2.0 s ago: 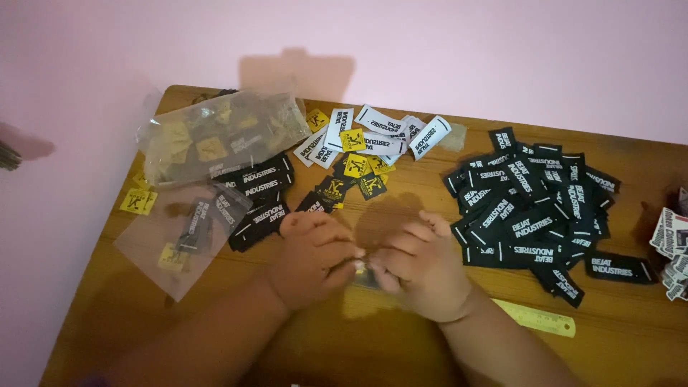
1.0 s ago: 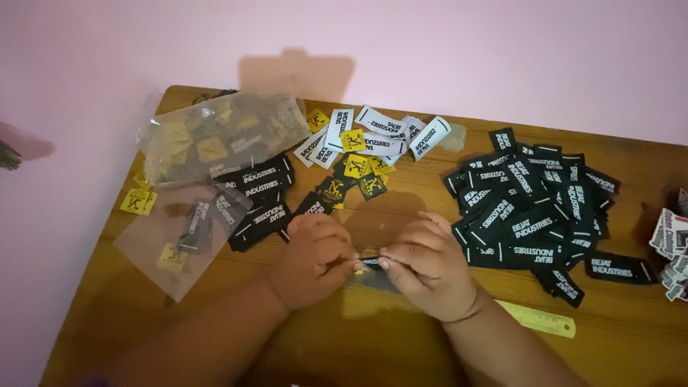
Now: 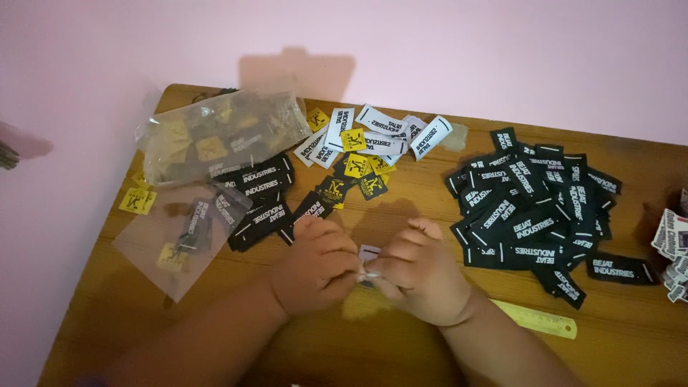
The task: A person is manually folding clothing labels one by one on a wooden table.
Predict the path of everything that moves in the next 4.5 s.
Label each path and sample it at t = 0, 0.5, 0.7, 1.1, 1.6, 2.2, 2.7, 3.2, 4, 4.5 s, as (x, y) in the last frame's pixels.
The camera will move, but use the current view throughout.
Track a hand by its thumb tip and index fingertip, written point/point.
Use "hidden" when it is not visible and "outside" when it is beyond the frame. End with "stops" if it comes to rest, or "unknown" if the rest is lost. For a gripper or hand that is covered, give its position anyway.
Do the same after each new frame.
black clothing label: (368, 261) (365, 264) (365, 269) (363, 267) (363, 264) (367, 256) (367, 242) (367, 239) (361, 235) (415, 181)
left hand: (361, 271)/(357, 274) (363, 273)/(358, 262) (368, 274)/(357, 277) (363, 276)/(356, 268) (343, 254)/(339, 267) (354, 257)/(358, 254) (344, 239)/(340, 218) (343, 238)/(343, 236) (329, 231)/(335, 231) (335, 233)/(338, 225)
right hand: (371, 270)/(368, 272) (370, 267)/(372, 263) (369, 270)/(370, 269) (369, 269)/(365, 263) (369, 266)/(372, 264) (374, 262)/(376, 254) (393, 243)/(390, 222) (398, 237)/(388, 231) (387, 250)/(380, 241) (424, 224)/(429, 200)

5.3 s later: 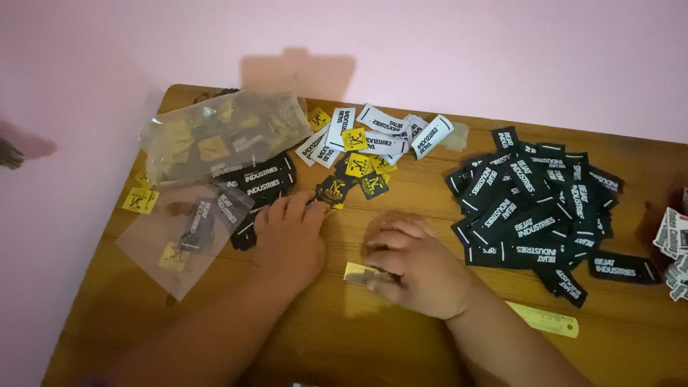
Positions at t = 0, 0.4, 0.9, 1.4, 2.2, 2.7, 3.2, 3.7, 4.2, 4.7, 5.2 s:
black clothing label: hidden hidden (326, 222) (329, 226) (366, 249) (368, 246) (369, 250) (369, 251) stops
left hand: (315, 226)/(322, 209) (317, 226)/(303, 194) (318, 212)/(305, 201) (331, 223)/(331, 213) (343, 243)/(347, 238) (352, 251)/(352, 244) (350, 259)/(353, 248) stops
right hand: (366, 283)/(363, 260) (369, 284)/(367, 262) (370, 283)/(366, 262) (371, 270)/(370, 253) (379, 253)/(375, 250) (392, 252)/(381, 245) (389, 262)/(385, 250) (376, 274)/(380, 267) (373, 280)/(381, 271) (372, 273)/(383, 273) (382, 276)/(391, 274)

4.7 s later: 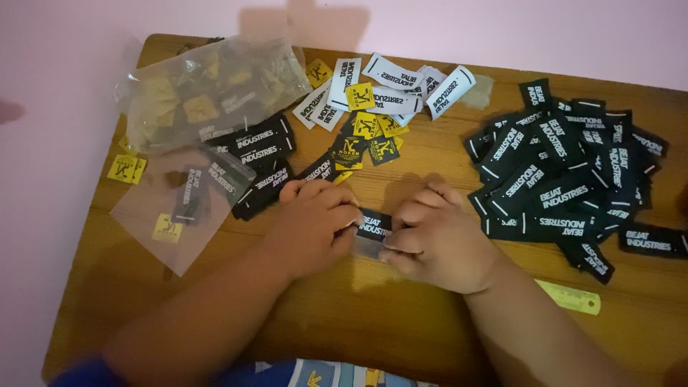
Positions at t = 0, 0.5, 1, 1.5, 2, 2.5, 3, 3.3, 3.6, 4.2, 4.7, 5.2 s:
black clothing label: (376, 226) (378, 229) (380, 228) (380, 227) (381, 229) (383, 231) (381, 200) (378, 199) (383, 197) stops
left hand: (351, 232)/(355, 221) (354, 234)/(355, 221) (355, 233)/(354, 221) (354, 237)/(355, 216) (354, 234)/(355, 218) (353, 234)/(355, 218) (362, 243)/(359, 227) stops
right hand: (379, 249)/(391, 249) (389, 251)/(400, 249) (400, 255)/(413, 255) (392, 246)/(403, 237) (402, 236)/(411, 231) (411, 256)/(411, 242) (406, 229)/(397, 213) (381, 245)/(375, 227) (381, 247)/(379, 231) (390, 238)/(385, 230) (385, 246)/(386, 232) (384, 244)/(385, 230)

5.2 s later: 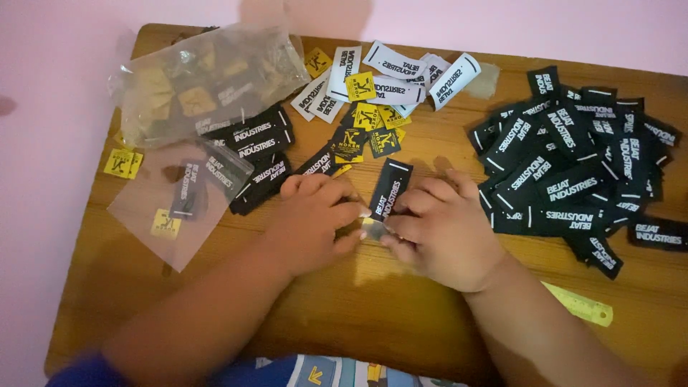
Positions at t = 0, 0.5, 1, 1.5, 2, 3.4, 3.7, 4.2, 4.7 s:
black clothing label: (389, 190) (389, 191) (401, 191) (383, 200) stops
metal ruler: (485, 271) (485, 271) (487, 272) (475, 266) stops
left hand: (360, 235)/(360, 216) (360, 236)/(358, 226) (361, 236)/(358, 233) (361, 230)/(356, 206) (359, 221)/(359, 194) (359, 225)/(354, 212) (350, 216)/(346, 192) (351, 219)/(352, 211) (359, 220)/(354, 212)
right hand: (386, 239)/(387, 225) (385, 239)/(387, 229) (397, 215)/(413, 211) (397, 230)/(385, 222) (385, 244)/(387, 228) (386, 242)/(391, 226) (384, 239)/(390, 224) (385, 239)/(392, 227) (383, 240)/(397, 230)

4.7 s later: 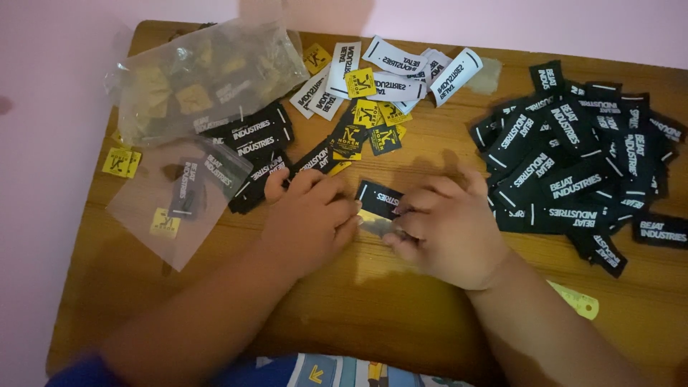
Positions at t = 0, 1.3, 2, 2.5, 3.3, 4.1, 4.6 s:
black clothing label: (386, 202) (383, 195) (395, 184) (388, 182) (381, 185) stops
left hand: (359, 218)/(354, 210) (355, 215)/(344, 208) (355, 226)/(371, 207) (358, 221)/(356, 202) (362, 226)/(354, 209) (362, 226)/(358, 202) (363, 226)/(354, 210)
right hand: (384, 238)/(398, 228) (385, 233)/(404, 196) (382, 243)/(391, 194) (382, 252)/(375, 211) (381, 252)/(376, 225) (382, 251)/(376, 223) (380, 252)/(373, 220)

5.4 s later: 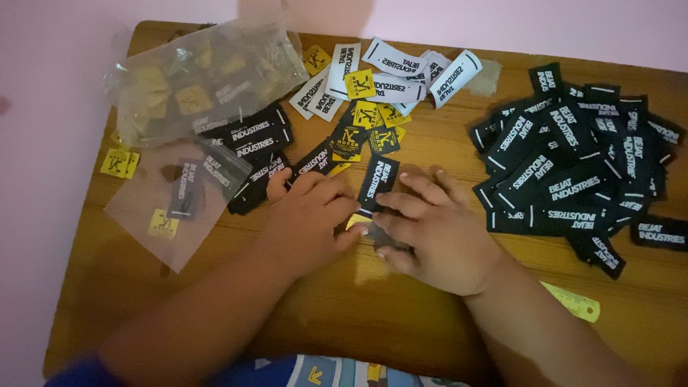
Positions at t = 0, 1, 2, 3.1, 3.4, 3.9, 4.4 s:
black clothing label: (377, 186) (380, 200) (381, 205) (382, 206) (381, 207) (375, 181) (389, 178)
left hand: (363, 226)/(354, 212) (361, 228)/(362, 204) (361, 228)/(355, 217) (363, 226)/(351, 218) (361, 226)/(350, 217) (361, 232)/(364, 200) (361, 234)/(367, 204)
right hand: (380, 253)/(375, 219) (380, 240)/(387, 226) (381, 242)/(390, 235) (383, 237)/(394, 235) (385, 229)/(410, 241) (380, 244)/(381, 211) (382, 246)/(377, 197)

